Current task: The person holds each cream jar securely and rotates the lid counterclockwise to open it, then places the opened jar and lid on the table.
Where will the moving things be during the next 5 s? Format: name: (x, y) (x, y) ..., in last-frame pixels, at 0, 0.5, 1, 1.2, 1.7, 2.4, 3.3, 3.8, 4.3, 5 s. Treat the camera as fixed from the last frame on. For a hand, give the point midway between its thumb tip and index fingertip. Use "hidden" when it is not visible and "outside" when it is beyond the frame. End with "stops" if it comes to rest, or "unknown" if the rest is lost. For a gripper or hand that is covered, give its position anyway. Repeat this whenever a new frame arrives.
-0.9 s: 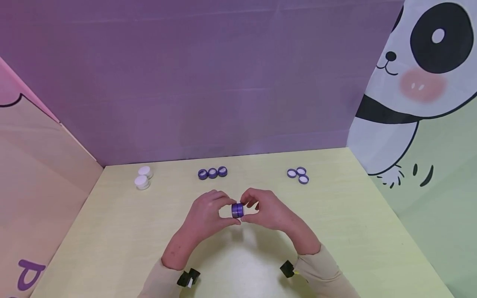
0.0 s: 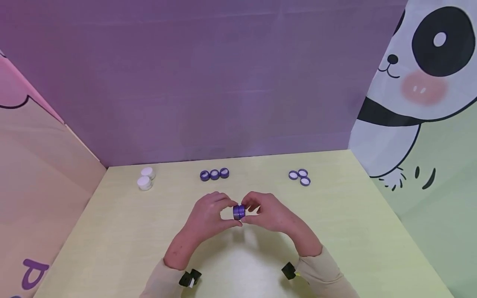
purple jar lid: (243, 212) (242, 211) (242, 210) (243, 210) (247, 207) (265, 197) (290, 184) (296, 182) stops
right hand: (235, 212) (233, 208) (234, 211) (234, 211) (237, 208) (256, 196) (282, 183) (288, 181) stops

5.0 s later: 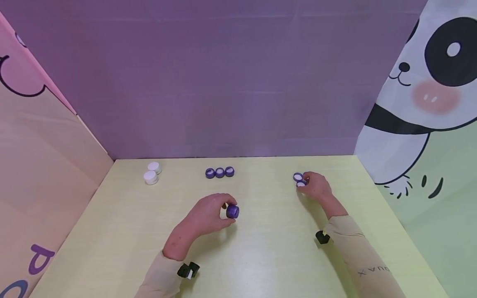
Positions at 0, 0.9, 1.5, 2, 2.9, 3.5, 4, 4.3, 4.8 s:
purple cream jar: (233, 212) (214, 203) (202, 186) (198, 179) (200, 174) stops
left hand: (229, 211) (213, 203) (200, 186) (195, 178) (198, 173) (198, 173) (197, 172) (192, 170) (162, 166)
right hand: (293, 183) (275, 182) (263, 198) (257, 206) (244, 220) (240, 223) (239, 223) (239, 221) (243, 218)

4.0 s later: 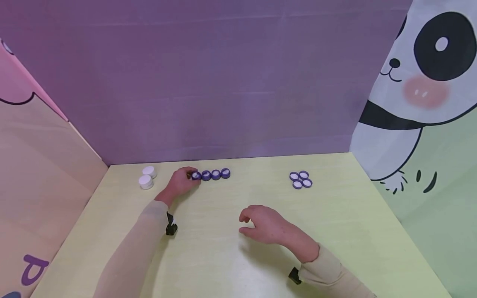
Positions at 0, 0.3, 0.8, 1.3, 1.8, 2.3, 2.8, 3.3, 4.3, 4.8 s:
white cream jar: (146, 184) (146, 184) (146, 184) (146, 184) (147, 183) (146, 183) (149, 183) (172, 187) (220, 203) (238, 202)
white jar lid: (145, 180) (145, 180) (145, 180) (145, 180) (145, 180) (145, 179) (148, 179) (172, 183) (224, 200) (244, 199)
left hand: (193, 175) (187, 173) (157, 170) (139, 176) (142, 181) (143, 182) (146, 182) (168, 186) (218, 202) (235, 202)
right hand: (235, 224) (235, 222) (240, 219) (244, 217) (245, 218) (246, 219) (247, 213) (251, 209) (242, 200) (239, 198)

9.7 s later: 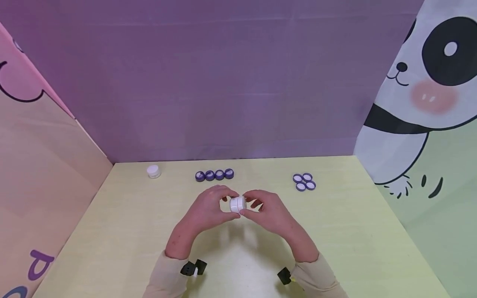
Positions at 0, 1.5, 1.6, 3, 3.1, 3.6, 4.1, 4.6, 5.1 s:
white cream jar: (236, 204) (236, 205) (236, 205) (231, 205) (231, 205) (226, 208) (223, 209) (221, 208) (218, 209)
white jar lid: (243, 203) (244, 203) (244, 204) (266, 199) (270, 197) (284, 195) (302, 194) (309, 192) (310, 192)
left hand: (233, 206) (234, 206) (234, 206) (227, 204) (227, 204) (222, 208) (219, 211) stops
right hand: (234, 204) (236, 201) (236, 199) (256, 197) (261, 196) (275, 194) (293, 193) (300, 192) (301, 193)

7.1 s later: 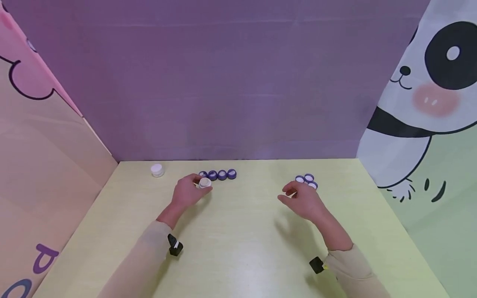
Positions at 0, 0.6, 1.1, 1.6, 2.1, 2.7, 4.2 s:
left hand: (202, 182) (201, 183) (201, 183) (200, 184) (176, 168) (150, 170) (155, 173)
right hand: (274, 193) (260, 202) (258, 204) (257, 206) (256, 208) (255, 210) (228, 227)

